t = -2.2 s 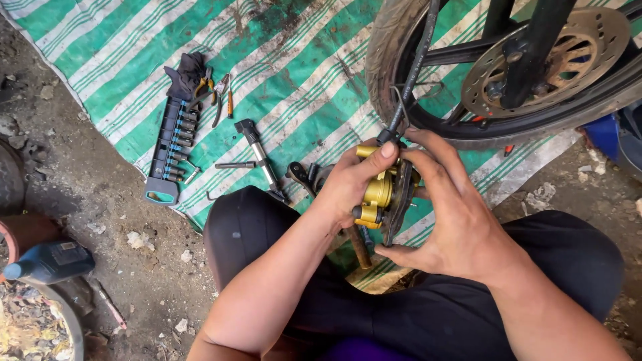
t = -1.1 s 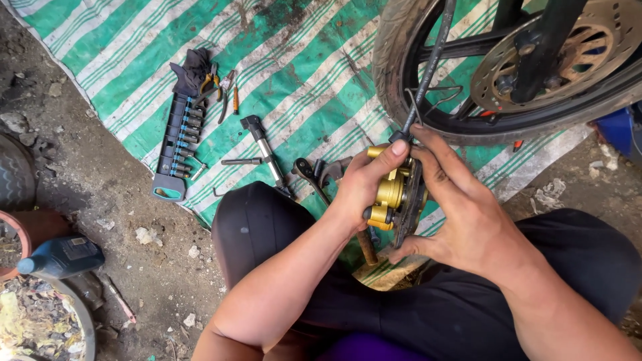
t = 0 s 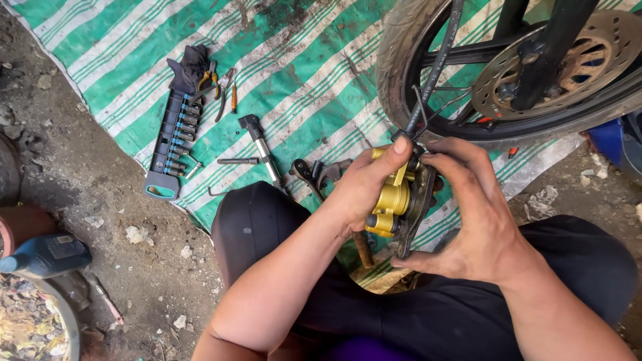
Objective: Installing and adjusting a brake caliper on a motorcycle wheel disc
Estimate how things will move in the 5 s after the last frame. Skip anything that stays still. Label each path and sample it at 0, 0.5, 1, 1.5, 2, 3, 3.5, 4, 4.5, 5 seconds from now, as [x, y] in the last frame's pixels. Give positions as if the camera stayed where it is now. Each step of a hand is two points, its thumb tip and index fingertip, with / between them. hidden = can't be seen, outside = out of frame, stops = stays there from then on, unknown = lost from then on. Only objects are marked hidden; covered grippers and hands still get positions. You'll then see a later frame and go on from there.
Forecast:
gold brake caliper with black bracket: [400, 195] [398, 197] [398, 196] [394, 191] [395, 199] [398, 201] [374, 185] [388, 190] [393, 188] [397, 189]
left hand: [401, 141]/[415, 169] [402, 143]/[407, 177] [397, 138]/[405, 172] [391, 129]/[401, 165] [388, 137]/[410, 169] [411, 156]/[413, 178] [375, 127]/[406, 150] [390, 132]/[403, 156] [393, 129]/[398, 163] [395, 130]/[411, 158]
right hand: [396, 262]/[427, 157] [395, 260]/[434, 160] [389, 260]/[427, 157] [391, 255]/[436, 152] [442, 226]/[450, 159] [444, 192]/[436, 173] [461, 211]/[501, 117] [392, 247]/[424, 154] [395, 255]/[422, 149] [401, 251]/[415, 146]

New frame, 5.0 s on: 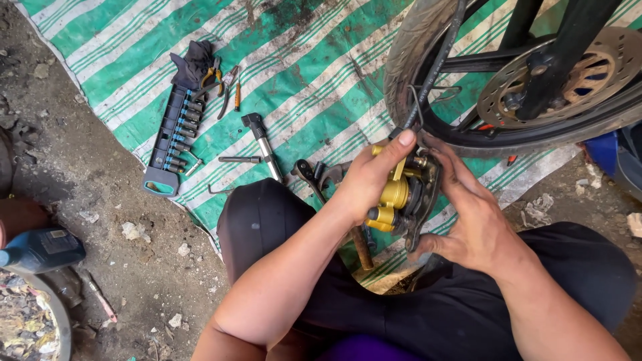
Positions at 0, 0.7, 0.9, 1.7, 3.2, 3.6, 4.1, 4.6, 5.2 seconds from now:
gold brake caliper with black bracket: [403, 192] [408, 192] [420, 189] [403, 189] [410, 194] [406, 193] [408, 194] stops
left hand: [403, 134]/[416, 162] [410, 136]/[420, 160] [417, 140]/[423, 151] [402, 132]/[419, 152] [415, 139]/[424, 161] [413, 143]/[414, 163] [417, 147]/[419, 168] [424, 150]/[427, 172] [419, 146]/[427, 169]
right hand: [408, 253]/[422, 151] [513, 213]/[480, 126] [550, 184]/[515, 124] [415, 260]/[442, 165] [403, 259]/[451, 156] [408, 255]/[451, 160] [407, 252]/[449, 158] [400, 259]/[445, 162] [399, 261]/[446, 156]

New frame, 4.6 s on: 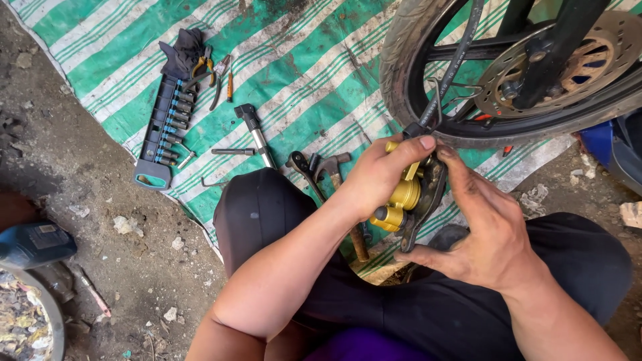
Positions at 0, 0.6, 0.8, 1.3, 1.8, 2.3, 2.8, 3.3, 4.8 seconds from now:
gold brake caliper with black bracket: [411, 191] [410, 187] [411, 188] [409, 181] [415, 170] [472, 198] [469, 199] [469, 200] [445, 143]
left hand: [423, 140]/[426, 163] [418, 136]/[426, 160] [417, 137]/[424, 158] [423, 138]/[415, 158] [422, 192]/[430, 153] [442, 221]/[499, 178] [440, 217]/[495, 173] [442, 216]/[489, 175] [466, 138]/[450, 122]
right hand: [399, 252]/[445, 152] [397, 254]/[446, 145] [400, 253]/[441, 146] [407, 244]/[442, 139] [411, 230]/[437, 139] [632, 215]/[605, 132] [589, 181]/[579, 119] [609, 188]/[588, 121] [484, 197]/[507, 163]

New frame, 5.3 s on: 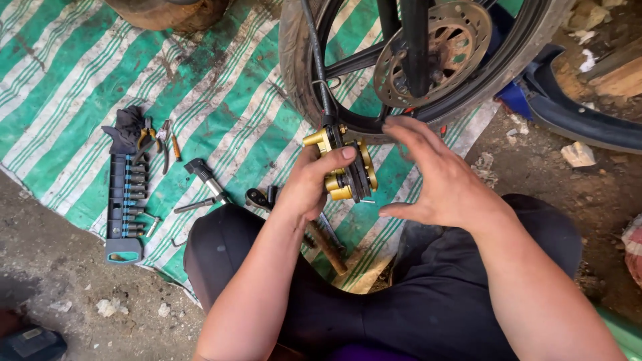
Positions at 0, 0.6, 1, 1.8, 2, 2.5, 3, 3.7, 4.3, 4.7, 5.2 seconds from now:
gold brake caliper with black bracket: [344, 164] [346, 174] [342, 165] [358, 152] [364, 150] [358, 107] [357, 101] [368, 100] [366, 94] [366, 87] [369, 84]
left hand: [347, 154]/[353, 146] [351, 171]/[356, 152] [364, 165]/[354, 150] [387, 149]/[344, 143] [372, 153]/[348, 144] [370, 123]/[345, 105] [373, 120]/[349, 95] [378, 116]/[357, 85] [374, 99]/[358, 94] [381, 95]/[357, 88] [381, 94]/[357, 86]
right hand: [387, 213]/[387, 128] [378, 216]/[363, 145] [397, 198]/[395, 126] [388, 163]/[384, 153] [391, 150]/[389, 144] [378, 104]/[376, 98] [375, 109]/[379, 97] [385, 122]/[390, 110] [450, 136]/[444, 127] [451, 152]/[446, 140] [455, 142]/[454, 129]

